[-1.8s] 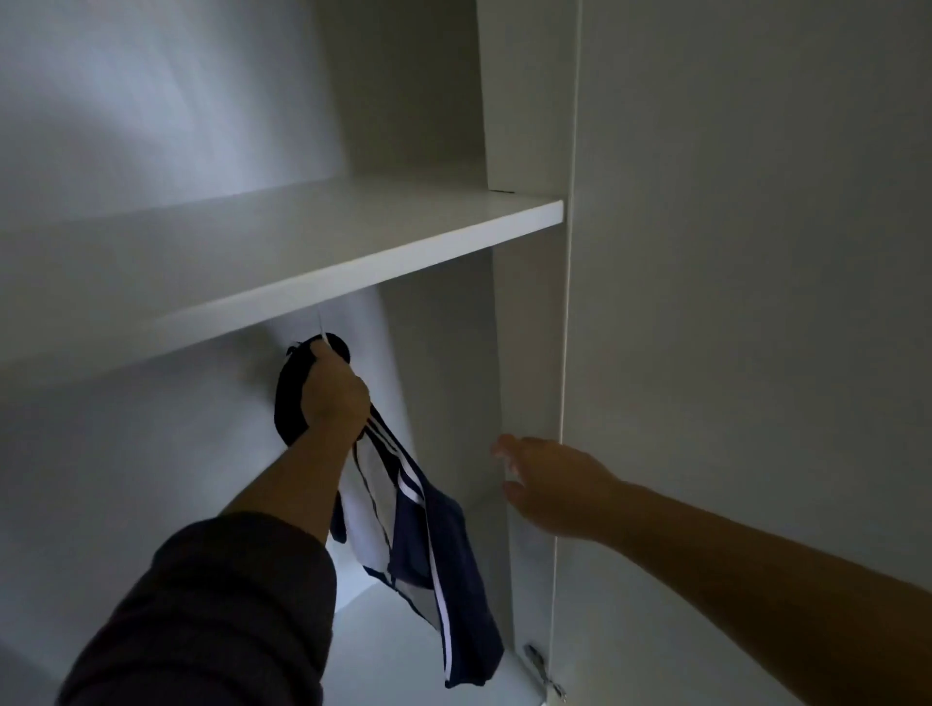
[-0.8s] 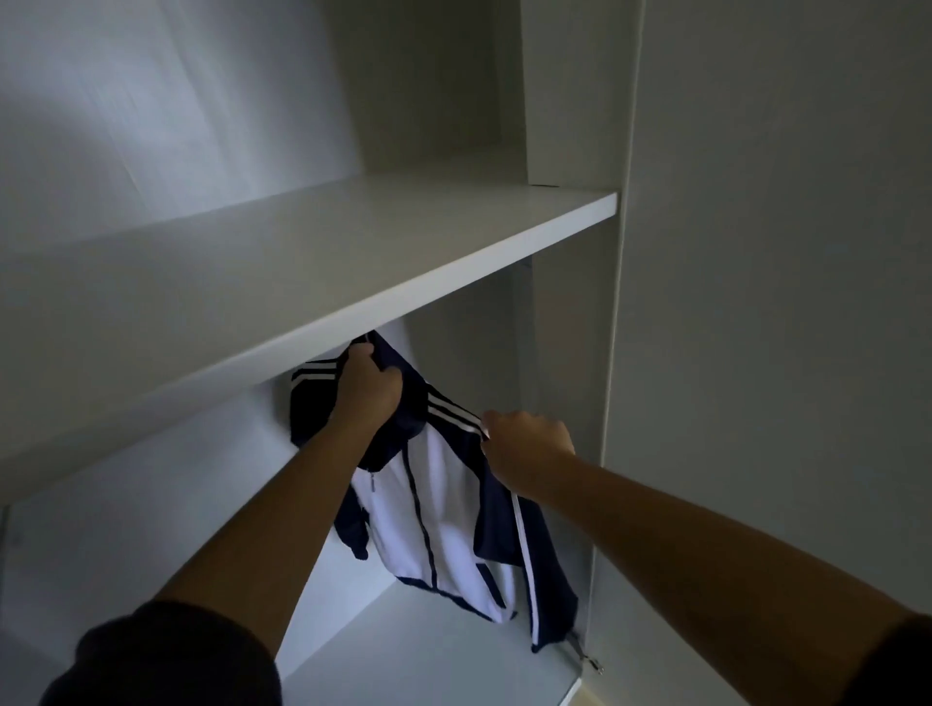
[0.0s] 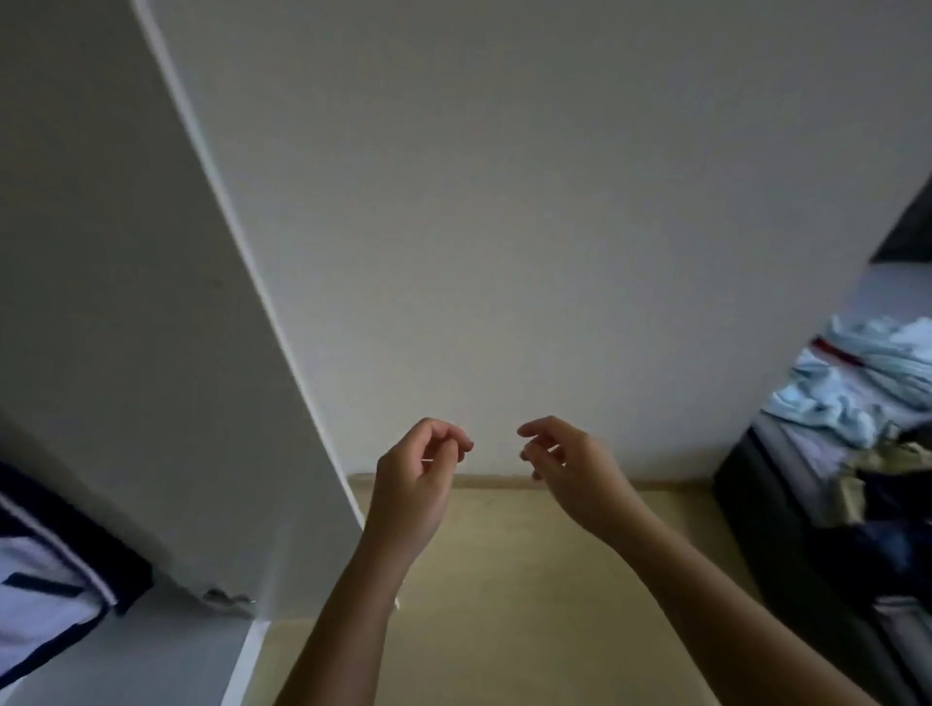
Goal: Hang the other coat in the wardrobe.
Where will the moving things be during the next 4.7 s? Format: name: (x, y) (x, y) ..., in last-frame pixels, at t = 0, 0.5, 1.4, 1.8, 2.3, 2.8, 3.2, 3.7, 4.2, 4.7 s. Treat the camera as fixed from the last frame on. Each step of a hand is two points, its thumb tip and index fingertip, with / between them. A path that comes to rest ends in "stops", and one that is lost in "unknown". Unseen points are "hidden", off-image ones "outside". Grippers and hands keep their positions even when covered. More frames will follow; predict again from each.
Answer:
left hand: (454, 445)/(476, 450) (837, 453)/(867, 462) outside outside outside outside outside outside outside outside
right hand: (532, 447)/(519, 437) outside outside outside outside outside outside outside outside outside

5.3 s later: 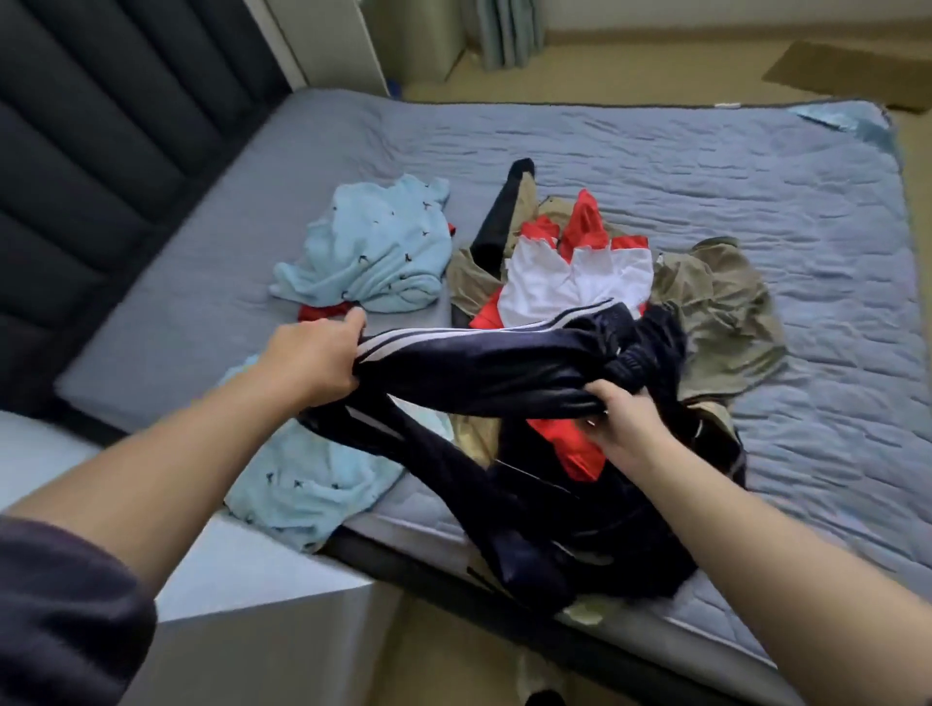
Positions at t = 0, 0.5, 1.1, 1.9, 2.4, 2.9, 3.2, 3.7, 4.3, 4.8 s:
navy track pants with white stripes: (473, 378) (302, 403) (372, 410) (372, 410) hidden hidden hidden hidden hidden hidden
red and white zip jacket: (575, 284) (575, 284) (575, 284) (583, 316) (636, 176) (698, 14) outside outside (733, 55) outside
left hand: (345, 360)/(342, 326) (368, 448)/(372, 414) (533, 435)/(547, 398) (582, 296)/(600, 299) unknown
right hand: (570, 389)/(579, 372) (510, 497)/(514, 486) (588, 478)/(599, 437) (599, 351)/(599, 348) unknown

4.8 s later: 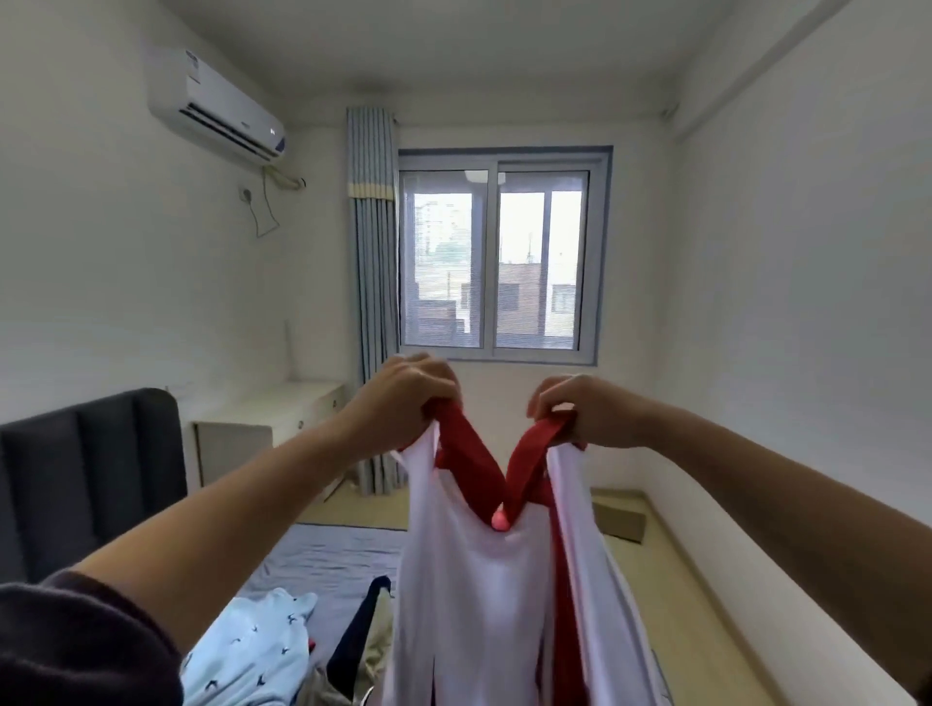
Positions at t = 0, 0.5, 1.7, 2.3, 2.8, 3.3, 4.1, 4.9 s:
red and white zip jacket: (502, 582) (492, 546) (494, 507) (481, 505) (537, 533) (590, 558) (572, 551) (518, 468)
left hand: (439, 405)/(453, 415) (455, 359)/(458, 350) (426, 280)/(417, 311) (373, 350)/(360, 353) (395, 323)/(419, 323) (574, 500)/(567, 447) (492, 542)/(491, 544) (404, 286)/(424, 269)
right hand: (550, 438)/(541, 431) (506, 419)/(511, 418) (600, 392)/(632, 393) (607, 353)/(625, 368) (632, 372)/(616, 369) (596, 357)/(567, 354) (659, 360)/(630, 355) (670, 278)/(661, 265)

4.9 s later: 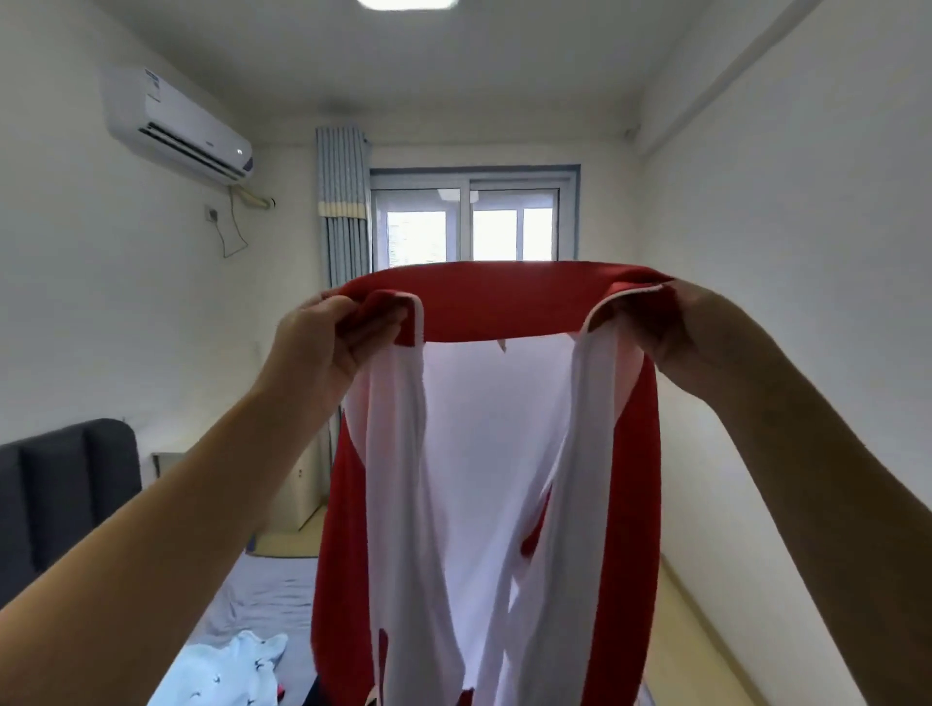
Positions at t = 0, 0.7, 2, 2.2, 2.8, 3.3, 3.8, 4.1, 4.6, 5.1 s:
red and white zip jacket: (488, 495) (458, 658) outside outside outside outside outside stops
left hand: (354, 306)/(375, 287) (433, 516)/(406, 485) outside outside outside outside outside outside outside outside
right hand: (634, 291)/(622, 278) (473, 527)/(489, 478) outside outside outside outside outside outside outside outside

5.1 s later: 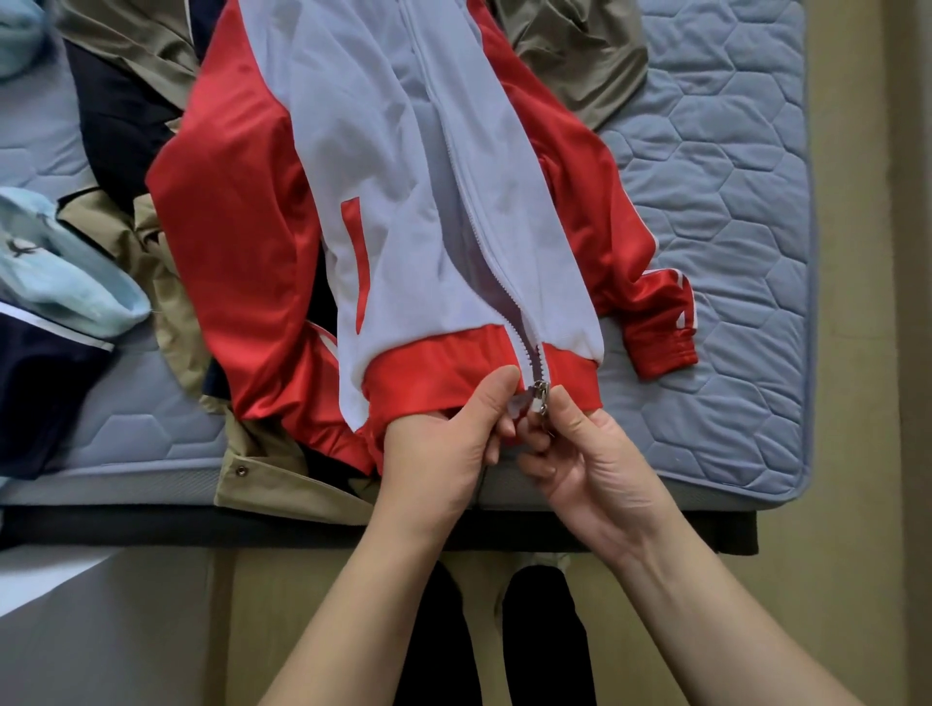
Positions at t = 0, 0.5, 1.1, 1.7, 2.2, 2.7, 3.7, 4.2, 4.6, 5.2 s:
red and white zip jacket: (415, 211) (414, 218) (421, 221) (412, 205) (384, 222) (370, 163) (383, 194) (421, 208) (448, 212) (416, 212)
left hand: (516, 369)/(504, 425) (509, 370)/(499, 412) (523, 378)/(512, 415) (515, 404)/(482, 409) (427, 460)/(404, 500) (457, 298)/(438, 314) (416, 292)/(396, 275) outside/(492, 26) (476, 14)/(501, 44) outside
right hand: (557, 391)/(530, 413) (535, 398)/(511, 401) (541, 385)/(529, 395) (528, 391)/(535, 413) (487, 237)/(488, 256) (467, 236)/(479, 252) outside (525, 44)/(537, 87) (520, 128)/(542, 175) (454, 247)/(462, 290)

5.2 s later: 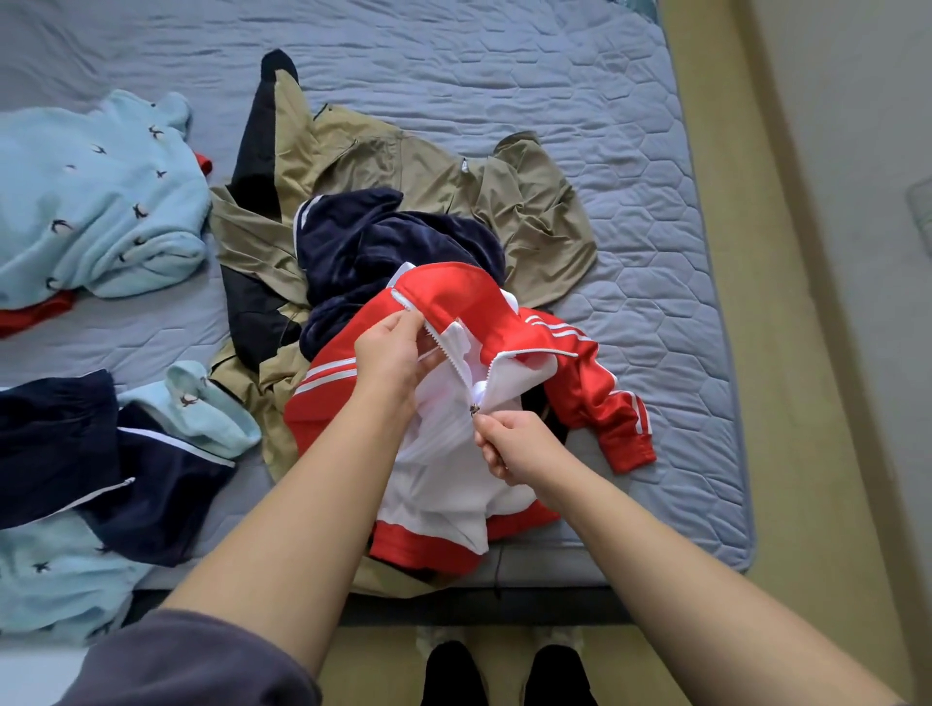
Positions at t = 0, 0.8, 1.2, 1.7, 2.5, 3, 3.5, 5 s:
red and white zip jacket: (459, 408) (434, 415) (441, 413) (454, 410) (465, 408) (481, 409) (453, 418) hidden
left hand: (425, 317)/(433, 321) (365, 392)/(367, 379) (442, 419)/(442, 405) (460, 337)/(447, 358) (435, 471)/(428, 476) (492, 350)/(498, 344) (391, 393)/(397, 398) unknown
right hand: (476, 418)/(482, 444) (446, 455)/(444, 475) (461, 412)/(462, 436) (481, 450)/(484, 473) (516, 411)/(517, 431) (499, 464)/(501, 490) (520, 401)/(523, 394) unknown

